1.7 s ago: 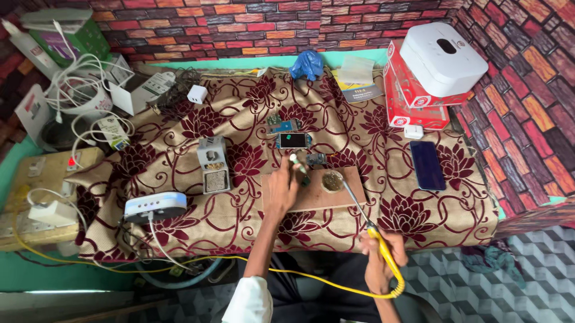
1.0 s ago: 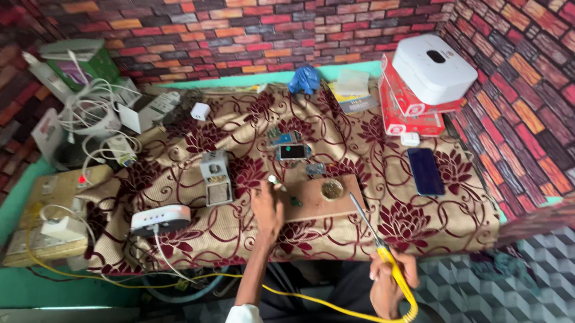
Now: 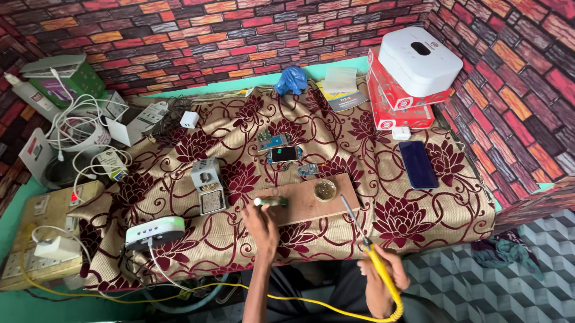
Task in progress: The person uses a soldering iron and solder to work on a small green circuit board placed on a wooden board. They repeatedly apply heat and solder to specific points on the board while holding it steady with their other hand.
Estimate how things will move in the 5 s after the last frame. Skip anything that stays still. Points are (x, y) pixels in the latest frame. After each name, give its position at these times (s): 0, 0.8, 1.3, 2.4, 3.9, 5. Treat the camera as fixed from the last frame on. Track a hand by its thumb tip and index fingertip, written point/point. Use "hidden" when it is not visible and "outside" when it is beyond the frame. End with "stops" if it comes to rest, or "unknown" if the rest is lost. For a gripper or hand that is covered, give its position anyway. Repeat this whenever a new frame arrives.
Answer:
yellow soldering iron: (371, 251) (365, 254) (372, 251) (378, 257) (361, 249) (344, 218)
green and white solder tube: (268, 202) (272, 193) (273, 205) (269, 215) (272, 206) (267, 209)
left hand: (263, 206)/(265, 202) (272, 200)/(272, 197) (271, 211)/(272, 208) (273, 217)/(273, 212) (271, 210)/(268, 207) (265, 209)/(266, 205)
right hand: (369, 261)/(379, 248) (366, 265)/(375, 254) (371, 262)/(380, 250) (375, 269)/(385, 258) (357, 253)/(365, 240) (353, 209)/(351, 214)

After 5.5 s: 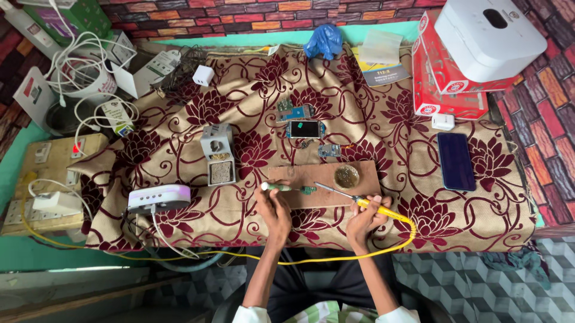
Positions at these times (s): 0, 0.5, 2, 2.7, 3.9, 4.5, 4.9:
yellow soldering iron: (364, 203) (366, 203) (373, 208) (368, 211) (363, 209) (362, 207) (347, 200)
green and white solder tube: (275, 187) (283, 186) (277, 198) (280, 190) (289, 192) stops
left hand: (273, 187)/(274, 183) (281, 189)/(280, 186) (275, 199)/(272, 195) (278, 191)/(276, 185) (288, 196)/(286, 193) stops
right hand: (379, 195)/(373, 201) (379, 197)/(376, 204) (388, 203)/(379, 209) (385, 205)/(375, 212) (379, 200)/(374, 208) (375, 197)/(373, 211) (351, 189)/(357, 205)

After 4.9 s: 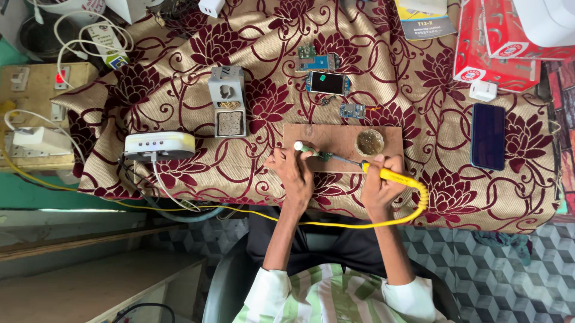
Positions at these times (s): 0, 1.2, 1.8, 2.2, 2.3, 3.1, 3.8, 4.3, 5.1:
yellow soldering iron: (370, 168) (363, 141) (364, 161) (409, 211) (424, 206) (392, 181) (396, 178) (390, 176) (395, 182)
green and white solder tube: (305, 148) (301, 142) (298, 141) (298, 142) (295, 142) (295, 146) (296, 146) stops
left hand: (301, 158)/(300, 148) (297, 149)/(297, 143) (296, 147)/(297, 141) (294, 146)/(293, 143) (293, 146)/(293, 144) (293, 146)/(292, 140) (296, 147)/(295, 142) stops
right hand: (378, 156)/(381, 174) (361, 126)/(366, 141) (357, 140)/(367, 158) (407, 209)/(420, 208) (419, 209)/(434, 207) (399, 184)/(406, 182) (397, 179)/(403, 180) (391, 174)/(399, 176) (415, 179)/(395, 184)

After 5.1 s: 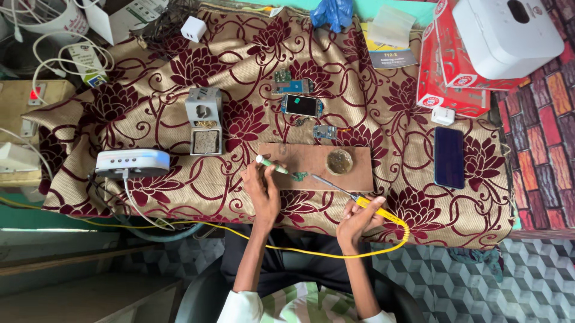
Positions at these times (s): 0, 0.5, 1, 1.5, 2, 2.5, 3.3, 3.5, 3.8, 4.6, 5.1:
yellow soldering iron: (363, 202) (352, 202) (349, 202) (348, 202) (335, 175) (347, 174) (328, 162) (338, 146) (339, 151) (333, 168) (329, 164)
green and white solder tube: (270, 164) (269, 164) (268, 166) (267, 166) (267, 166) (266, 166) (266, 165) (266, 165) (263, 167) (271, 165) (290, 191)
left hand: (268, 165)/(267, 162) (268, 165)/(267, 161) (268, 166)/(264, 161) (268, 165)/(267, 160) (268, 167)/(266, 159) (268, 165)/(267, 163) (268, 165)/(270, 162) (268, 165)/(270, 163) (265, 166)/(265, 161) (272, 164)/(268, 154) (268, 184)/(277, 175)
right hand: (381, 198)/(363, 203) (368, 197)/(357, 201) (364, 198)/(354, 201) (362, 194)/(353, 204) (339, 163)/(345, 184) (357, 161)/(356, 179) (329, 148)/(332, 165) (333, 133)/(336, 149) (334, 140)/(335, 152) (328, 152)/(333, 169) (323, 152)/(325, 164)

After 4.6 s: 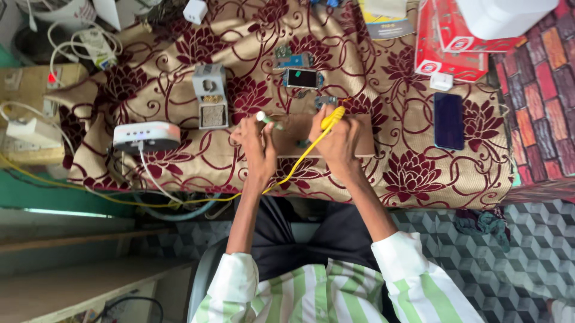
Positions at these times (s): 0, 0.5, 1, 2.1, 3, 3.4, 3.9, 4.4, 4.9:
yellow soldering iron: (327, 123) (323, 120) (319, 123) (334, 139) (360, 181) (341, 181) (331, 183) (325, 179) (320, 180)
green and white solder tube: (268, 120) (287, 145) (287, 145) (287, 145) (280, 141) (272, 143) (288, 138) (291, 133) (287, 129)
left hand: (270, 125)/(265, 116) (268, 151)/(277, 141) (317, 117)/(332, 104) (257, 135)/(266, 130) (271, 159)/(277, 149) (268, 146)/(268, 142) (283, 141)/(284, 132) (286, 148)/(291, 124) (284, 138)/(285, 114)
right hand: (321, 108)/(327, 124) (317, 109)/(319, 122) (309, 123)/(314, 122) (336, 122)/(337, 139) (361, 182)/(366, 182) (339, 185)/(350, 182) (328, 189)/(339, 182) (325, 182)/(331, 175) (319, 184)/(322, 180)

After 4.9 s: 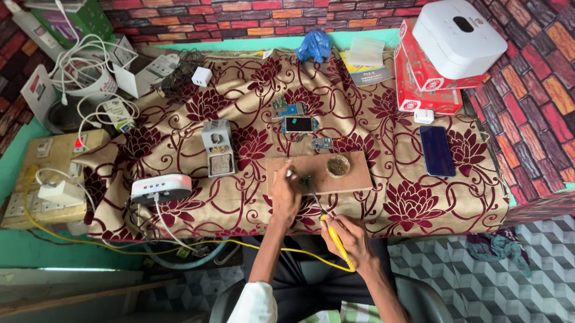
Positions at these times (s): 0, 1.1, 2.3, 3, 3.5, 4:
yellow soldering iron: (325, 219) (321, 217) (350, 237) (362, 242) (367, 223) (370, 200)
left hand: (289, 184)/(288, 162) (287, 184)/(279, 166) (286, 174)/(285, 161) (281, 175)/(280, 165) (281, 169)/(277, 158) (284, 170)/(280, 158)
right hand: (325, 223)/(327, 219) (319, 220)/(324, 226) (351, 241)/(355, 243) (362, 241)/(364, 245) (361, 231)/(371, 224) (379, 203)/(375, 200)

